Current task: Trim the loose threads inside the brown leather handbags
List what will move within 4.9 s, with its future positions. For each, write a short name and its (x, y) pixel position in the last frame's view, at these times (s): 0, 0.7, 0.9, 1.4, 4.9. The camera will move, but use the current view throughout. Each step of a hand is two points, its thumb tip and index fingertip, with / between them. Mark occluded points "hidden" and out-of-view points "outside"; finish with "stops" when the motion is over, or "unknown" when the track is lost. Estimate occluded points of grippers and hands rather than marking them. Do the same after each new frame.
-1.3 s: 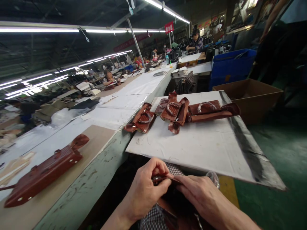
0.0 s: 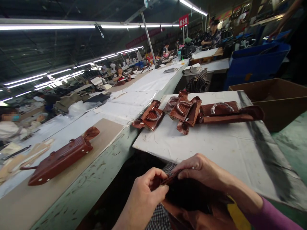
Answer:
brown leather handbag: (191, 204) (189, 204) (187, 211) (188, 206) hidden
left hand: (168, 187)/(171, 182) (173, 187)/(175, 185) (176, 191)/(180, 185) (175, 185)/(180, 179) unknown
right hand: (177, 177)/(171, 175) (180, 185)/(171, 178) (177, 189)/(170, 187) (179, 180)/(175, 180) unknown

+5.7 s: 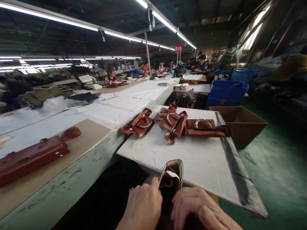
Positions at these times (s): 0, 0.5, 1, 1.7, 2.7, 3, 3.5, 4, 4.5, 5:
brown leather handbag: (169, 198) (171, 213) (177, 216) (174, 215) (173, 211) (173, 213) (169, 216) (166, 219) (163, 218) (164, 212)
left hand: (154, 190)/(157, 193) (154, 210)/(161, 209) (156, 208)/(163, 207) (152, 203)/(160, 201) (150, 207)/(160, 201) (152, 206)/(161, 205) (155, 215)/(156, 200) (150, 215)/(148, 207) (145, 205)/(147, 209) (142, 217)/(145, 212)
right hand: (201, 218)/(181, 228) (176, 208)/(177, 215) (181, 200)/(174, 200) (177, 192)/(180, 196) (179, 191)/(182, 189) (173, 180)/(174, 185) (168, 174)/(170, 176) (169, 171)/(170, 175) (169, 172)/(171, 176) (172, 171)/(173, 175)

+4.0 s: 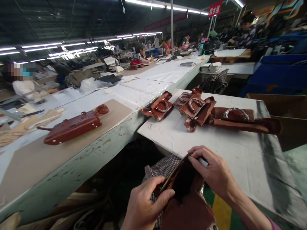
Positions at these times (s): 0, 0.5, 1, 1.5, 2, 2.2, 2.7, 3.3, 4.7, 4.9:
brown leather handbag: (186, 199) (183, 198) (184, 193) (182, 191) (186, 192) (186, 190) (185, 190) (186, 188) (192, 186) (191, 180)
left hand: (170, 191)/(168, 184) (165, 182)/(166, 185) (162, 190)/(165, 187) (167, 185)/(164, 186) (170, 176)/(166, 190) (172, 174)/(168, 184) (176, 170)/(172, 179) (180, 165)/(182, 172) (187, 165)/(197, 162) (187, 159)/(193, 162)
right hand: (192, 157)/(193, 161) (192, 158)/(194, 162) (195, 157)/(197, 162) (192, 159)/(194, 164) (192, 157)/(193, 163) (193, 158)/(194, 164) (192, 164)/(193, 168) (193, 171)/(192, 174) (195, 168)/(204, 170) (200, 175)/(207, 176)

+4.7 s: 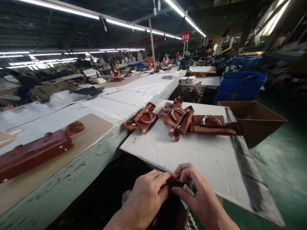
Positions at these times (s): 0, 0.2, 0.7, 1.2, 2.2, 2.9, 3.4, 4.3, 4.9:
brown leather handbag: (174, 210) (172, 203) (177, 199) (176, 213) (174, 218) outside outside outside outside
left hand: (168, 185)/(178, 179) (168, 177)/(174, 180) (172, 174)/(174, 181) (171, 186)/(175, 190) (158, 187)/(173, 178) (149, 205)/(157, 197) (138, 213)/(147, 223) (141, 203)/(156, 212) (146, 208)/(154, 226)
right hand: (175, 187)/(184, 188) (179, 196)/(186, 195) (188, 185)/(191, 181) (190, 192)/(184, 187) (184, 195)/(182, 169) (166, 197)/(158, 184) (171, 220)/(161, 190) (171, 207)/(164, 192) (171, 202)/(164, 185)

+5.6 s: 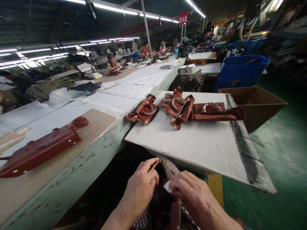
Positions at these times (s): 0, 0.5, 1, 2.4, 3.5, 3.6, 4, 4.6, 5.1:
brown leather handbag: (166, 203) (166, 204) (171, 208) (170, 202) (170, 203) (170, 202) (172, 196) (173, 191) (176, 191)
left hand: (151, 177)/(158, 188) (155, 182)/(167, 182) (166, 183)/(171, 186) (171, 174)/(170, 177) (166, 190)/(168, 169) (159, 184)/(165, 170) (148, 179)/(163, 174) (161, 164)/(164, 172) (163, 166)/(166, 173)
right hand: (175, 187)/(173, 195) (184, 213)/(169, 216) (182, 225)/(170, 204) (177, 192)/(168, 177) (172, 176)/(165, 174) (173, 175)/(164, 173) (180, 171)/(170, 172) (173, 167)/(163, 156) (173, 170)/(164, 163)

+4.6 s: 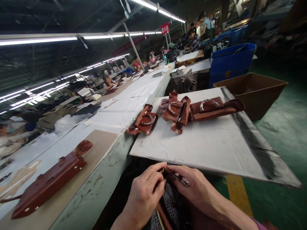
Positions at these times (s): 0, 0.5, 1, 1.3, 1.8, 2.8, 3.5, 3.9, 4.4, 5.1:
brown leather handbag: (178, 208) (181, 207) (180, 211) (180, 211) (180, 212) (178, 207) (197, 198) (201, 197) (198, 201) (174, 206)
left hand: (161, 179)/(165, 187) (164, 181)/(167, 189) (165, 182)/(168, 190) (164, 182)/(167, 191) (164, 180)/(163, 179) (157, 190)/(157, 187) (167, 174)/(170, 174) (170, 172)/(172, 177) (172, 171)/(174, 179) (160, 182)/(160, 173)
right hand: (175, 179)/(164, 168) (176, 182)/(166, 177) (171, 179)/(167, 179) (171, 176)/(171, 184) (171, 178)/(171, 185) (166, 172)/(159, 174) (176, 167)/(173, 171) (178, 169)/(175, 173) (177, 170)/(172, 173) (176, 158)/(174, 162)

